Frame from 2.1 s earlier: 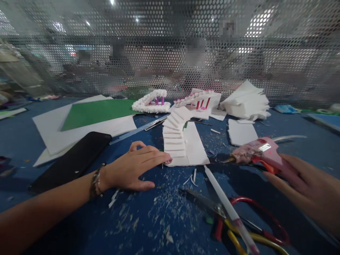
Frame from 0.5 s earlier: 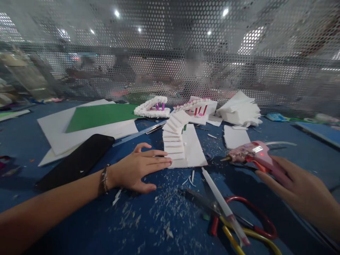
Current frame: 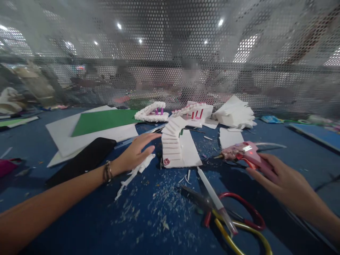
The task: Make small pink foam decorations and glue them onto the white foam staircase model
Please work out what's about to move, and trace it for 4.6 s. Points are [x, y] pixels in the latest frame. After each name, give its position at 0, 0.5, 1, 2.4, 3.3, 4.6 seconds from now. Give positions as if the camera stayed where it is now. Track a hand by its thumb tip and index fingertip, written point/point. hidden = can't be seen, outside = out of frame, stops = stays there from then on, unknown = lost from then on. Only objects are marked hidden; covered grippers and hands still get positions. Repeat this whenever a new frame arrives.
white foam staircase model: [177, 145] [182, 148] [168, 140] [162, 145] stops
pink hot glue gun: [245, 154] [247, 154] [251, 154] [245, 160] [258, 174] [258, 174]
white tissue strip: [137, 171] [137, 171] [137, 171] [152, 160] [151, 178] [160, 183]
white and pink pen-shaped craft knife: [215, 198] [215, 198] [215, 198] [215, 198] [201, 182] [199, 153]
left hand: [151, 148]/[156, 138] [170, 132]/[171, 132] [153, 130]/[154, 130] [144, 163]/[139, 173] [141, 164]/[147, 173] [151, 174]/[143, 189]
right hand: [241, 168]/[248, 163] [241, 167]/[245, 158] [246, 166]/[249, 159] [242, 165]/[247, 167] [214, 199]/[203, 187] [159, 189]/[161, 191]

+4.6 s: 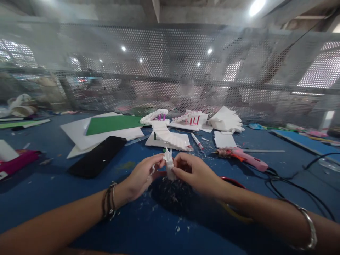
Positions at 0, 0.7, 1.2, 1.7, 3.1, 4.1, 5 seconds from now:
white tissue strip: [169, 164] [168, 170] [163, 166] [167, 173] [177, 154] [161, 124] [138, 143]
left hand: [162, 158]/[156, 169] [171, 170]/[173, 157] [163, 159]/[168, 155] [159, 184]/[170, 152] [152, 144]/[154, 149] [141, 92]/[143, 94] [139, 134]/[142, 135]
right hand: [168, 170]/[170, 172] [167, 169]/[167, 165] [170, 170]/[173, 169] [170, 173]/[171, 173] [189, 142]/[201, 147] [196, 158]/[202, 166] [247, 142]/[246, 151]

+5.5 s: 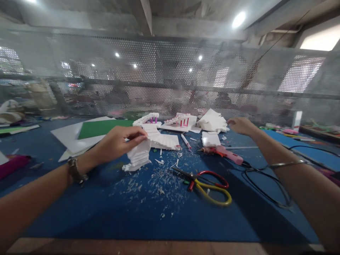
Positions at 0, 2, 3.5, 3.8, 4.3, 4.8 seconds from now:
pink hot glue gun: [223, 153] hidden [256, 157] stops
white tissue strip: [138, 154] [146, 174] [150, 170] [159, 163] [167, 162] [178, 165]
left hand: [141, 138]/[142, 142] [147, 158]/[148, 162] [143, 157]/[154, 150] [138, 156]/[149, 147] [141, 151]/[147, 149] [160, 168]/[162, 150]

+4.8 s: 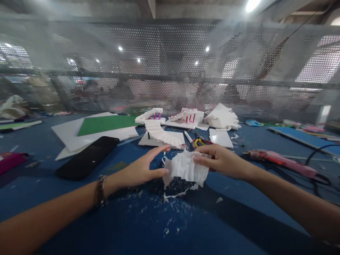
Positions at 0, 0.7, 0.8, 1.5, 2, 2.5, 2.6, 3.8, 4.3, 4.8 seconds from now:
white tissue strip: [184, 169] [183, 150] [183, 169] [179, 184] [179, 184] [179, 183] [179, 183] [185, 166] [174, 168] [172, 171]
left hand: [164, 171]/[166, 150] [157, 154]/[157, 162] [158, 170]/[157, 177] [159, 180]/[156, 190] [159, 184]/[159, 188] [157, 185]/[154, 184] [157, 184]/[152, 184] [169, 139]/[168, 143] [173, 145]/[174, 148] [171, 145]/[173, 147]
right hand: [186, 160]/[194, 168] [202, 155]/[195, 157] [201, 170]/[198, 174] [194, 184]/[196, 193] [191, 180]/[201, 188] [197, 180]/[189, 170] [197, 180]/[188, 170] [178, 137]/[176, 132] [175, 145]/[178, 146] [174, 148]/[177, 147]

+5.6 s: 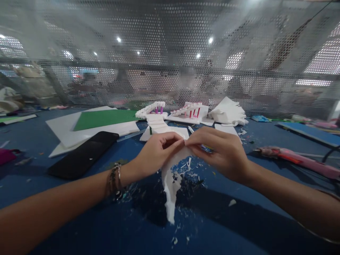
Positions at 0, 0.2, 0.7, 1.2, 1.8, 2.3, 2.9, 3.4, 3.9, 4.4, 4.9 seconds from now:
white tissue strip: [172, 181] [169, 182] [167, 177] [167, 176] [188, 161] [187, 147] [200, 160] stops
left hand: [181, 142]/[182, 151] [178, 140]/[181, 150] [183, 142]/[182, 146] [182, 143]/[180, 145] [190, 147]/[187, 161] [179, 144]/[183, 151] [182, 143]/[182, 144] [182, 143]/[182, 149] [184, 146]/[183, 149] [185, 149]/[183, 150] [184, 149]/[179, 149]
right hand: [186, 147]/[180, 151] [186, 150]/[177, 152] [186, 144]/[184, 143] [183, 147]/[185, 146] [186, 152]/[188, 154] [187, 143]/[181, 127] [183, 143]/[185, 148] [187, 152]/[183, 150] [184, 149]/[185, 148] [184, 145]/[188, 146] [186, 144]/[184, 139]

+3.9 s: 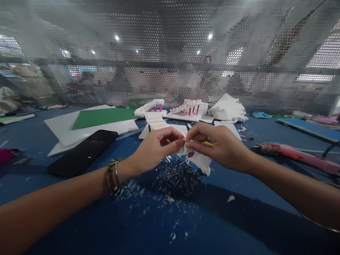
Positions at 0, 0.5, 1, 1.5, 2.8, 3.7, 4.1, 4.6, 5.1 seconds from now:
white tissue strip: [198, 159] [199, 157] [196, 157] [194, 156] [198, 162] [200, 165] [202, 166] [196, 163] [192, 161]
right hand: [182, 146]/[184, 145] [182, 142]/[186, 143] [184, 140]/[182, 136] [184, 141]/[183, 140] [183, 147]/[181, 146] [180, 148]/[183, 148] [180, 146]/[184, 148] [181, 145]/[183, 143] [181, 144]/[180, 145]

